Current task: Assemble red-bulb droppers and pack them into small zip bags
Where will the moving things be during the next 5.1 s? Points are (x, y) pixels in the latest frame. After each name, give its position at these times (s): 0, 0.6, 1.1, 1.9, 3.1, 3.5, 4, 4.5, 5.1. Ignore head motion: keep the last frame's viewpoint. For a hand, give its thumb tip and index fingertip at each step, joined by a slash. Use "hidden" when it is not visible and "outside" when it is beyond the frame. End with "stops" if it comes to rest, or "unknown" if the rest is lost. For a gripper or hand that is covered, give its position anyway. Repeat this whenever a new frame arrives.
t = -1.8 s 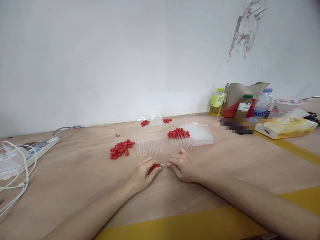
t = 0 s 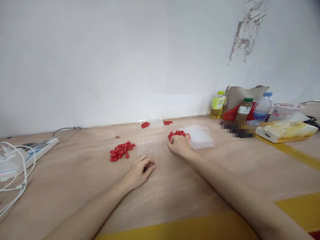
red rubber bulb: hidden hidden (147, 163) (156, 165) (159, 176) (162, 160) (165, 136) (166, 139) (166, 139)
clear glass dropper tube: hidden hidden (165, 145) (166, 164) (166, 173) (172, 165) (167, 145) (165, 149) (165, 149)
left hand: (154, 166)/(156, 166) (129, 154)/(125, 157) (145, 164)/(144, 166) (157, 165)/(158, 166) (163, 175)/(165, 176) (156, 167)/(158, 160) (155, 167)/(157, 167) (155, 168)/(157, 167) (142, 156)/(141, 158)
right hand: (170, 142)/(172, 145) (160, 144)/(163, 144) (164, 141)/(165, 143) (171, 166)/(169, 166) (168, 171)/(170, 176) (174, 167)/(171, 170) (167, 141)/(169, 143) (169, 141)/(172, 141) (171, 142)/(171, 145)

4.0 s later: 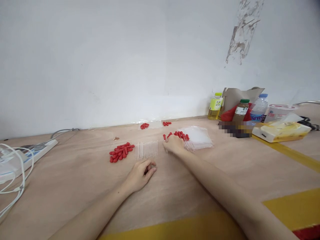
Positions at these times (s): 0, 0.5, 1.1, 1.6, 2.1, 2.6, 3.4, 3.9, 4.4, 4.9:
red rubber bulb: hidden hidden hidden (132, 145) (141, 144) (151, 165) (155, 166) (154, 172) (157, 175) (167, 145)
clear glass dropper tube: hidden hidden hidden (171, 152) (174, 149) (165, 161) (165, 165) (164, 168) (164, 173) (175, 152)
left hand: (155, 168)/(156, 167) (155, 168)/(156, 168) (141, 157)/(140, 159) (134, 146)/(134, 146) (142, 145)/(141, 144) (156, 167)/(153, 165) (158, 168)/(160, 168) (160, 172)/(162, 174) (161, 175)/(163, 176) (152, 167)/(152, 158)
right hand: (166, 142)/(168, 144) (168, 142)/(171, 142) (170, 143)/(170, 146) (178, 154)/(172, 150) (179, 152)/(176, 152) (171, 163)/(167, 162) (170, 165)/(165, 166) (172, 168)/(169, 170) (166, 172)/(169, 179) (175, 152)/(178, 158)

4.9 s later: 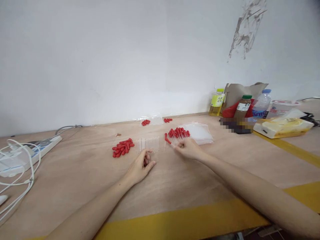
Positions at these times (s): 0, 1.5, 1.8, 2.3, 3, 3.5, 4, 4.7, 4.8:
red rubber bulb: hidden hidden (128, 137) (143, 143) (154, 157) (155, 162) (155, 167) (157, 163) (162, 156)
clear glass dropper tube: hidden hidden (168, 140) (170, 144) (164, 156) (164, 160) (165, 163) (164, 164) (170, 160)
left hand: (154, 162)/(153, 153) (130, 138)/(127, 138) (132, 140)/(129, 140) (144, 141)/(143, 140) (155, 158)/(154, 155) (158, 164)/(160, 164) (160, 167)/(161, 169) (158, 163)/(162, 160) (157, 163)/(159, 155)
right hand: (176, 148)/(178, 154) (161, 144)/(161, 142) (168, 138)/(170, 141) (174, 147)/(171, 145) (170, 159)/(167, 160) (170, 161)/(165, 162) (172, 162)/(168, 164) (168, 165)/(169, 171) (172, 162)/(174, 168)

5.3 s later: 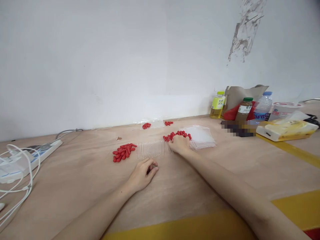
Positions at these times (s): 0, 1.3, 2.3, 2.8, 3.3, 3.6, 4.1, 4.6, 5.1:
red rubber bulb: hidden hidden (138, 133) (155, 162) (158, 162) (159, 166) (158, 168) (161, 166) (171, 140)
clear glass dropper tube: hidden (166, 142) (182, 148) (167, 156) (167, 161) (168, 164) (168, 166) (166, 165) (177, 148)
left hand: (157, 168)/(157, 168) (151, 160)/(150, 162) (140, 138)/(140, 139) (159, 163)/(160, 163) (160, 163)/(162, 165) (161, 166)/(164, 169) (162, 168)/(164, 170) (160, 167)/(167, 162) (158, 168)/(155, 169)
right hand: (171, 141)/(173, 142) (169, 145)/(171, 148) (186, 153)/(184, 154) (173, 158)/(170, 159) (172, 162)/(171, 164) (172, 162)/(170, 164) (171, 166)/(172, 170) (169, 164)/(169, 168) (178, 149)/(178, 154)

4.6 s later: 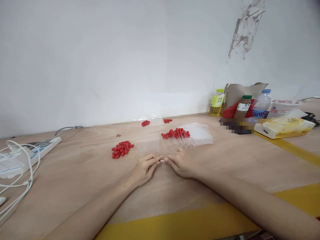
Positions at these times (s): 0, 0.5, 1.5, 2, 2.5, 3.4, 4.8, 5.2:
red rubber bulb: (159, 162) (169, 137) hidden hidden hidden hidden hidden hidden
clear glass dropper tube: (163, 161) (175, 144) hidden hidden hidden hidden hidden hidden
red rubber bulb: hidden hidden hidden hidden (131, 144) (145, 152) (152, 165) (152, 167)
clear glass dropper tube: hidden hidden hidden (165, 139) (173, 148) (164, 145) (161, 164) (160, 165)
left hand: (158, 163)/(165, 159) (155, 164)/(153, 165) (156, 166)/(149, 171) (146, 154)/(145, 156) (134, 146)/(135, 146) (147, 154)/(147, 151) (156, 167)/(158, 167) (157, 167)/(159, 167)
right hand: (167, 160)/(167, 164) (176, 146)/(176, 150) (163, 141)/(166, 142) (169, 141)/(170, 141) (181, 150)/(175, 147) (170, 149)/(166, 148) (166, 163)/(168, 169) (163, 163)/(164, 171)

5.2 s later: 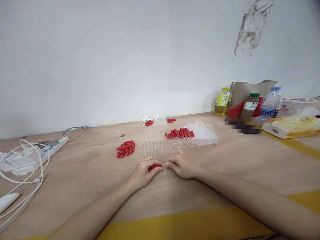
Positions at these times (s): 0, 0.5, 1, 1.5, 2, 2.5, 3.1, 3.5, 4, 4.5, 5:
red rubber bulb: (157, 167) (162, 154) (168, 136) hidden hidden hidden hidden hidden hidden hidden hidden
clear glass dropper tube: (165, 165) (171, 158) hidden hidden hidden hidden hidden hidden hidden hidden hidden
clear glass dropper tube: hidden hidden hidden hidden hidden (166, 138) (176, 141) (176, 143) (178, 143) (179, 140) (179, 141)
pile of red rubber bulbs: (126, 149) (126, 149) (126, 149) (126, 149) (128, 147) (133, 147) (139, 146) (141, 147) stops
left hand: (162, 167)/(163, 166) (159, 168)/(158, 152) (157, 168)/(160, 165) (153, 160)/(154, 158) (133, 147)/(131, 139) (140, 145)/(139, 143) (145, 144)/(144, 143) (144, 144)/(143, 145) (139, 141)/(138, 141) (144, 146)/(142, 143) (148, 151)/(147, 149)
right hand: (167, 163)/(168, 170) (173, 157)/(174, 162) (171, 138)/(174, 141) (168, 140)/(174, 143) (162, 143)/(166, 145) (164, 140)/(168, 144) (178, 142)/(179, 146) (179, 145)/(181, 149) (180, 145)/(182, 149) (182, 143)/(182, 145) (182, 144)/(181, 144)

